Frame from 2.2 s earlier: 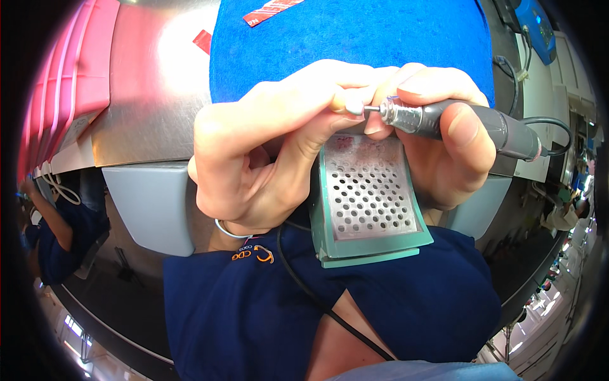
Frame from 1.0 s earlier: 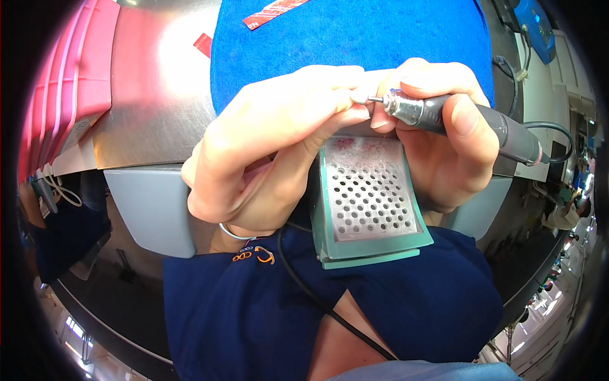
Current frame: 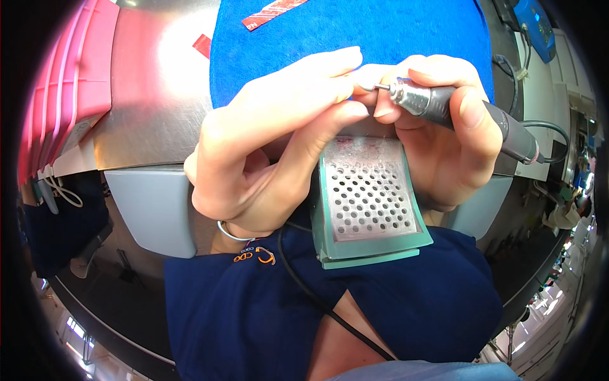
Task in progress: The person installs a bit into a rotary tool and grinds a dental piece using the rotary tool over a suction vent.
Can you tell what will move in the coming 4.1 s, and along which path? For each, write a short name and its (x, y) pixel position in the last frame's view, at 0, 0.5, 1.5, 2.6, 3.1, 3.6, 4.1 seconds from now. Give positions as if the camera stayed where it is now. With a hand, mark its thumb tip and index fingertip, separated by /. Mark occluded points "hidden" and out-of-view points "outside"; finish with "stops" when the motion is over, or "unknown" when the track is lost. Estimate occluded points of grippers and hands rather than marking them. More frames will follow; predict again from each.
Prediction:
small tooth-colored dental piece: (356, 90) (346, 92) (337, 99) (348, 89) (345, 98) stops
left hand: (338, 106)/(310, 86) (337, 107)/(307, 93) (352, 119)/(323, 108) (337, 104)/(306, 75) (335, 111)/(302, 90) (342, 113)/(318, 100) (344, 113)/(320, 100)
right hand: (476, 109)/(403, 72) (468, 113)/(399, 72) (458, 111)/(388, 75) (484, 108)/(403, 63) (473, 111)/(398, 75) (468, 110)/(396, 69) (468, 112)/(394, 75)

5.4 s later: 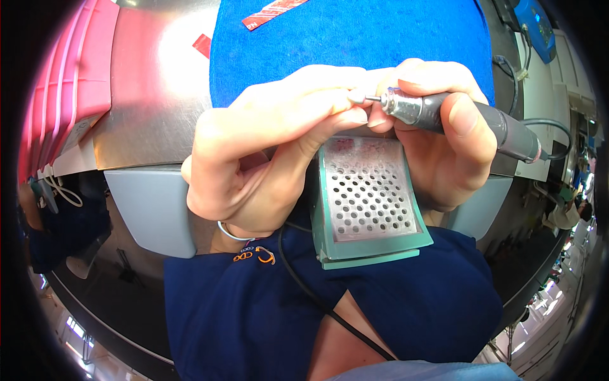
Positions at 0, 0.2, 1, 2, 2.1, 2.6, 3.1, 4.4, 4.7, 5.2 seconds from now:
small tooth-colored dental piece: (342, 101) (341, 101) (344, 106) (344, 100) (345, 100) (350, 89) (344, 97) (346, 100) stops
left hand: (354, 120)/(309, 105) (353, 120)/(308, 106) (350, 120)/(315, 103) (330, 109)/(304, 96) (332, 111)/(303, 98) (333, 103)/(297, 78) (338, 111)/(302, 87) (330, 111)/(312, 93) (330, 109)/(313, 92) (333, 111)/(309, 96)
right hand: (467, 111)/(397, 83) (463, 113)/(398, 85) (471, 118)/(398, 88) (468, 112)/(394, 75) (468, 115)/(395, 78) (477, 110)/(402, 63) (472, 115)/(402, 77) (474, 114)/(401, 81) (475, 114)/(401, 77) (482, 114)/(406, 82)

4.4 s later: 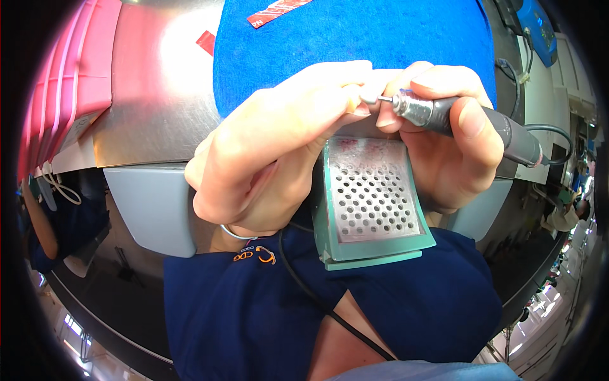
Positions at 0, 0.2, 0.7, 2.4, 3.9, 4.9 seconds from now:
left hand: (335, 110)/(320, 91) (336, 109)/(321, 90) (339, 111)/(317, 94) (341, 112)/(319, 95) (341, 110)/(318, 96) (340, 110)/(312, 101)
right hand: (478, 117)/(408, 82) (480, 116)/(408, 78) (486, 117)/(413, 83) (470, 115)/(394, 77) (472, 115)/(397, 68) (468, 116)/(394, 71)

